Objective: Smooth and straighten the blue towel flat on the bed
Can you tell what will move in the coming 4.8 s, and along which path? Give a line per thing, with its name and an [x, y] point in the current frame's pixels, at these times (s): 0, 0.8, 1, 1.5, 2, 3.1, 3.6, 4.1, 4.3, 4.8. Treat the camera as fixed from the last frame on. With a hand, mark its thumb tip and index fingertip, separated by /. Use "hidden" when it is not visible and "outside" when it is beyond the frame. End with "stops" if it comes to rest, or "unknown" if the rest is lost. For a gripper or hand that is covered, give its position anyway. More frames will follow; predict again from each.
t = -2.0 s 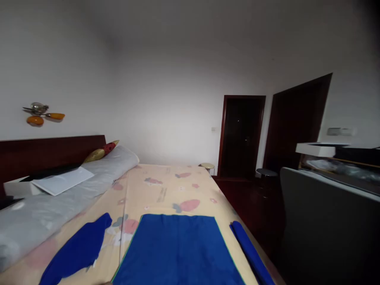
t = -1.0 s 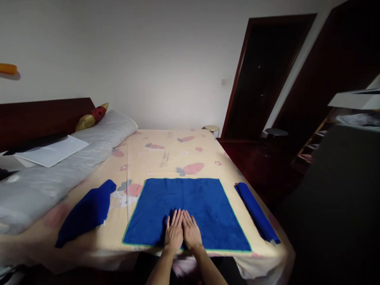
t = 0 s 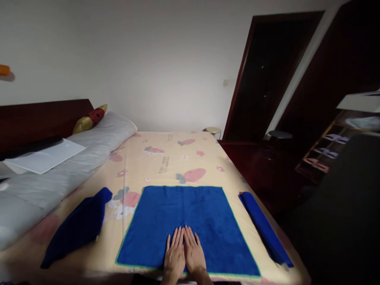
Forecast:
blue towel with green trim: [185, 223] [185, 226] [185, 226] [185, 222] [185, 216] [186, 212] [187, 214] [187, 215] [186, 217] [185, 222]
left hand: [181, 247]/[184, 231] [139, 248]/[135, 234] [153, 241]/[152, 226] [179, 232]/[181, 218] [154, 219]/[153, 207] [182, 197]/[184, 188] [154, 193]/[152, 186] [181, 218]/[181, 206] [159, 225]/[158, 213] [171, 232]/[172, 219]
right hand: [183, 245]/[182, 230] [224, 249]/[228, 234] [207, 245]/[211, 230] [182, 232]/[182, 220] [206, 220]/[209, 209] [184, 199]/[183, 191] [214, 196]/[217, 188] [190, 219]/[191, 207] [211, 227]/[214, 215] [192, 235]/[195, 221]

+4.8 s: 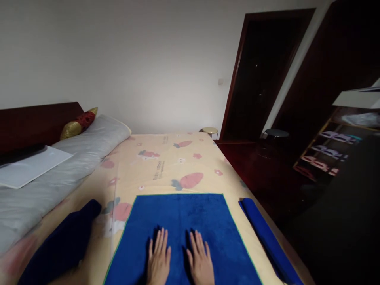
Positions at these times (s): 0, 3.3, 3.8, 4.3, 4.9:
left hand: [165, 250]/[166, 234] [127, 271]/[130, 251] [127, 271]/[130, 252] [127, 270]/[131, 251] [166, 259]/[171, 241]

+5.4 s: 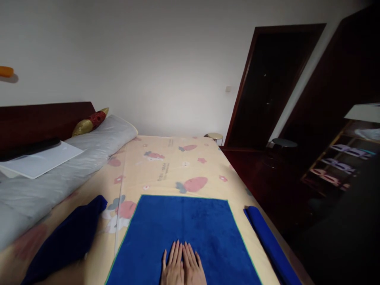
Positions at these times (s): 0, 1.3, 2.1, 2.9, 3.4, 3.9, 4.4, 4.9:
blue towel with green trim: [183, 241] [183, 238] [184, 235] [185, 240] [183, 235] [184, 240] [186, 238] [188, 230]
left hand: [177, 266]/[183, 246] [143, 263]/[144, 245] [151, 234]/[154, 220] unknown
right hand: [185, 265]/[181, 247] [217, 266]/[220, 247] [217, 241]/[218, 224] [218, 210]/[221, 201] [170, 262]/[170, 242] unknown

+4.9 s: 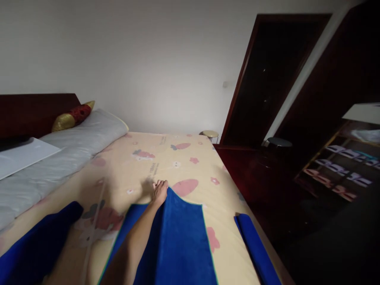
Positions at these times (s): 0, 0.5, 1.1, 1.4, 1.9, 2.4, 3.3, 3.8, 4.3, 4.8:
blue towel with green trim: [169, 244] [170, 254] outside outside outside outside outside [163, 282] [166, 274] [165, 273]
left hand: [165, 186]/[168, 187] [121, 178]/[118, 177] outside/[44, 273] outside/[44, 282] outside outside outside outside outside outside

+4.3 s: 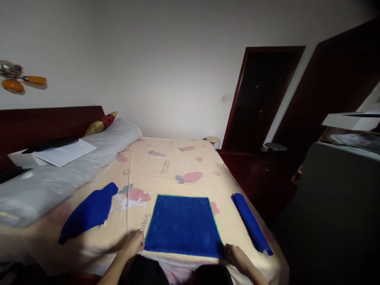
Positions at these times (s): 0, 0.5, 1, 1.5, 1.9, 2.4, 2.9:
left hand: [144, 249]/[144, 250] [161, 230]/[162, 230] [175, 240]/[181, 226] [175, 242]/[181, 228] [175, 243]/[182, 228] [170, 240]/[173, 227] [162, 238]/[165, 225]
right hand: [231, 254]/[226, 258] [212, 237]/[208, 235] [181, 243]/[177, 229] [180, 248]/[177, 232] [179, 247]/[177, 231] [184, 240]/[185, 230] [196, 241]/[198, 230]

